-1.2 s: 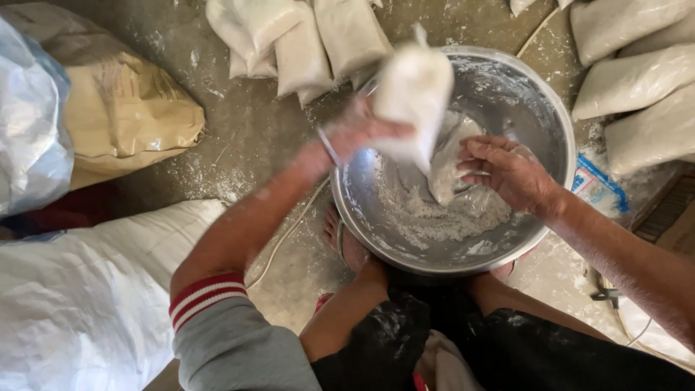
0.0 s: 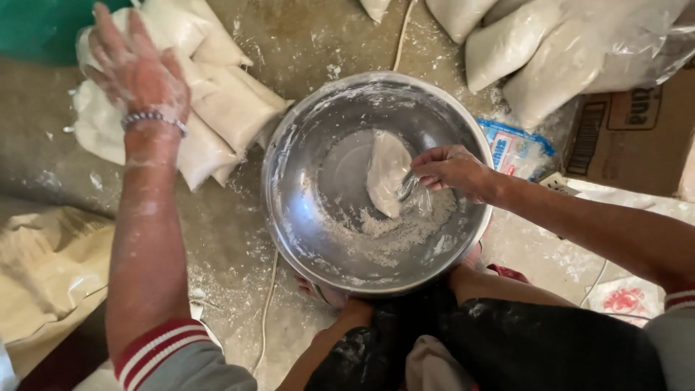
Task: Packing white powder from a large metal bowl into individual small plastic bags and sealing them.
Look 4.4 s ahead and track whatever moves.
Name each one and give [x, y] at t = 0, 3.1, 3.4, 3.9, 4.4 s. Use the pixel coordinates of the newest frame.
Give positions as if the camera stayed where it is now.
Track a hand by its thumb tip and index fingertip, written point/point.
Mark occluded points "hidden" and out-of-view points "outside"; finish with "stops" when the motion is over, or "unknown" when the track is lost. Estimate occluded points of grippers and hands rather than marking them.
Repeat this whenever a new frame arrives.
left hand: [170, 54]/[124, 10] [325, 165]/[283, 110] [374, 187]/[361, 141] [346, 163]/[352, 169] [343, 161]/[345, 154]

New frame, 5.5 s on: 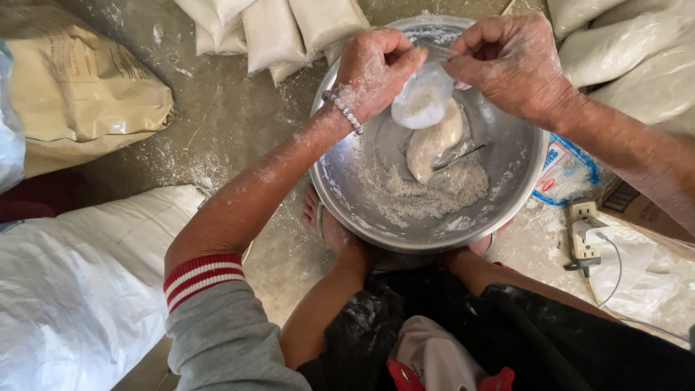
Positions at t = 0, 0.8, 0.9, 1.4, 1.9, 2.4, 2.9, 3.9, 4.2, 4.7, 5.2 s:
small plastic bag of white powder: [422, 98] [421, 101] [420, 100] [419, 105] [419, 103] [418, 104] [432, 104] [426, 102] [429, 109] [411, 102] [388, 106]
left hand: [421, 52]/[412, 69] [386, 83]/[397, 90] [377, 81]/[389, 90] [390, 87]/[394, 90] [378, 89]/[387, 87] [384, 74]/[393, 70] [447, 70]/[437, 75] [400, 85]/[410, 98] [431, 98]/[433, 96] [405, 61]/[411, 63] [439, 120]/[453, 80]
right hand: [447, 63]/[452, 64] [462, 64]/[461, 60] [465, 63]/[462, 60] [455, 75]/[461, 69] [475, 70]/[471, 68] [470, 72]/[464, 72] [458, 77]/[450, 71] [447, 125]/[436, 57] [404, 127]/[391, 111] [395, 96]/[392, 98] [392, 113]/[394, 106]

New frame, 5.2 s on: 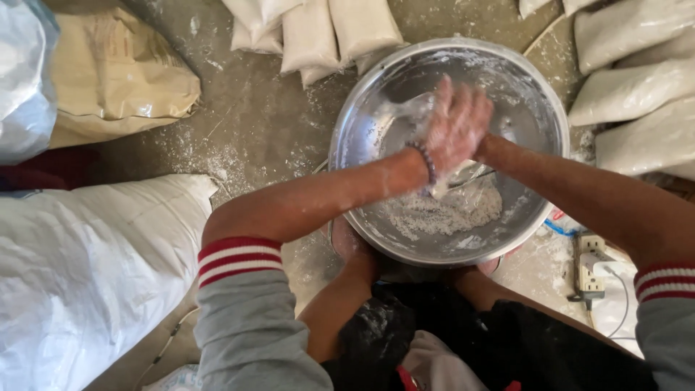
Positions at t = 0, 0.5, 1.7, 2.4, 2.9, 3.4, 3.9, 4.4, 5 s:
small plastic bag of white powder: [418, 117] [424, 125] [437, 124] [433, 120] [431, 138] [443, 121] [445, 125] [447, 127] [441, 133]
left hand: [467, 136]/[486, 100] [417, 124]/[405, 135] [444, 154]/[442, 178] [428, 100]/[438, 97] [440, 126]/[442, 134] [432, 125]/[430, 107] [427, 116]/[438, 107] [433, 122]/[442, 111] [439, 109]/[441, 109]
right hand: [422, 125]/[423, 118] [411, 135]/[419, 125] [427, 128]/[430, 130] [457, 139]/[451, 139] [455, 138]/[440, 142] [448, 112]/[438, 107] [444, 112]/[439, 104] [443, 115]/[439, 108] [451, 115]/[445, 108]

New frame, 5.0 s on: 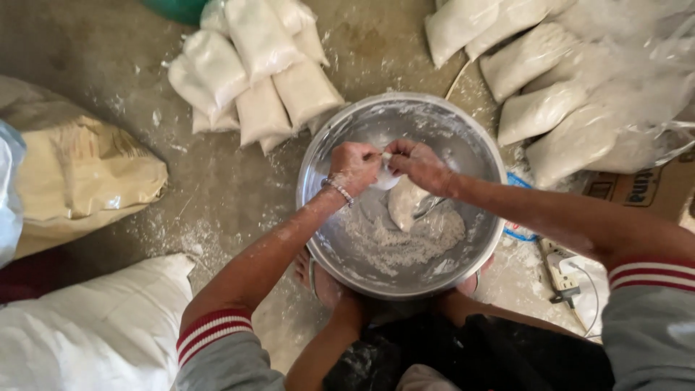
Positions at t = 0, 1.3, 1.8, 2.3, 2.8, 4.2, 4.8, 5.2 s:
left hand: [379, 155]/[382, 155] [386, 155]/[383, 151] [382, 153]/[378, 158] [385, 154]/[387, 154] [390, 153]/[390, 154] [384, 150]/[391, 137] [384, 149]/[387, 145] [400, 160]/[394, 149]
right hand: [389, 159]/[384, 154] [384, 149]/[383, 149] [387, 150]/[388, 155] [386, 154]/[387, 153] [397, 147]/[393, 148] [395, 147]/[390, 148] [392, 153]/[390, 148] [398, 152]/[396, 154]

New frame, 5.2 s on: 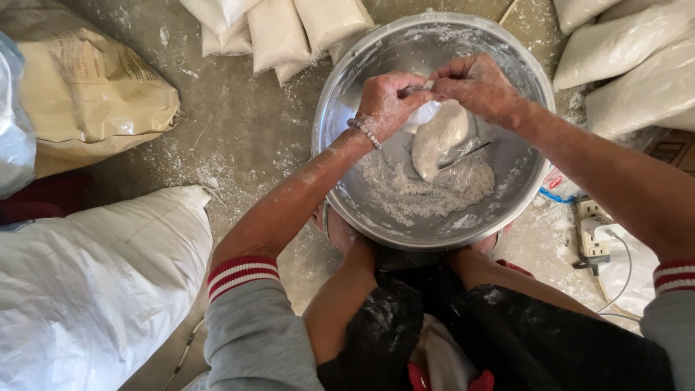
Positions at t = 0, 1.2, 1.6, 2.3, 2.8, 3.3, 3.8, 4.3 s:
left hand: [434, 97]/[429, 83] [412, 92]/[416, 91] [406, 89]/[413, 79] [413, 85]/[413, 73] [417, 92]/[415, 77] [408, 90]/[407, 80] [403, 92]/[402, 91] [405, 88]/[405, 87]
right hand: [433, 87]/[430, 89] [420, 90]/[415, 84] [418, 90]/[417, 83] [423, 85]/[419, 80] [422, 84]/[419, 85] [412, 86]/[413, 84] [408, 89]/[410, 87] [413, 85]/[413, 90]

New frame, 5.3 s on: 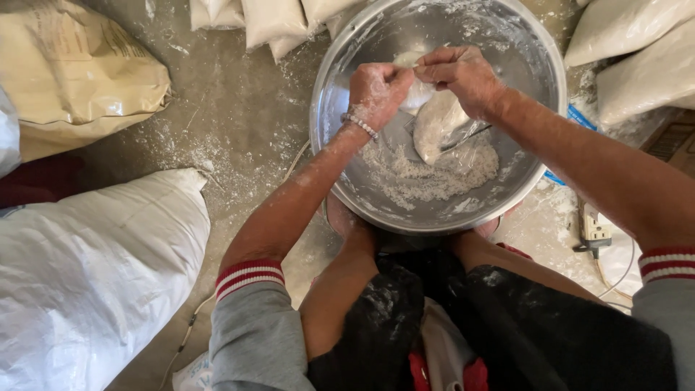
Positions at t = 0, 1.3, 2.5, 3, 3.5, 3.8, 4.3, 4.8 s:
small plastic bag of white powder: [415, 90] [397, 102] [402, 120] [407, 147] [409, 147] [412, 164] [423, 168] [383, 117]
left hand: [411, 72]/[412, 78] [388, 85]/[385, 79] [376, 96]/[374, 95] [400, 169]/[426, 98] [423, 156]/[426, 135] [426, 178]/[419, 155] [434, 195]/[432, 165] [389, 158]/[384, 117]
right hand: [417, 72]/[416, 71] [387, 93]/[377, 87] [396, 108]/[391, 106] [431, 98]/[420, 105] [422, 130]/[425, 83] [415, 163]/[417, 119] [412, 152]/[419, 125] [425, 116]/[419, 110]

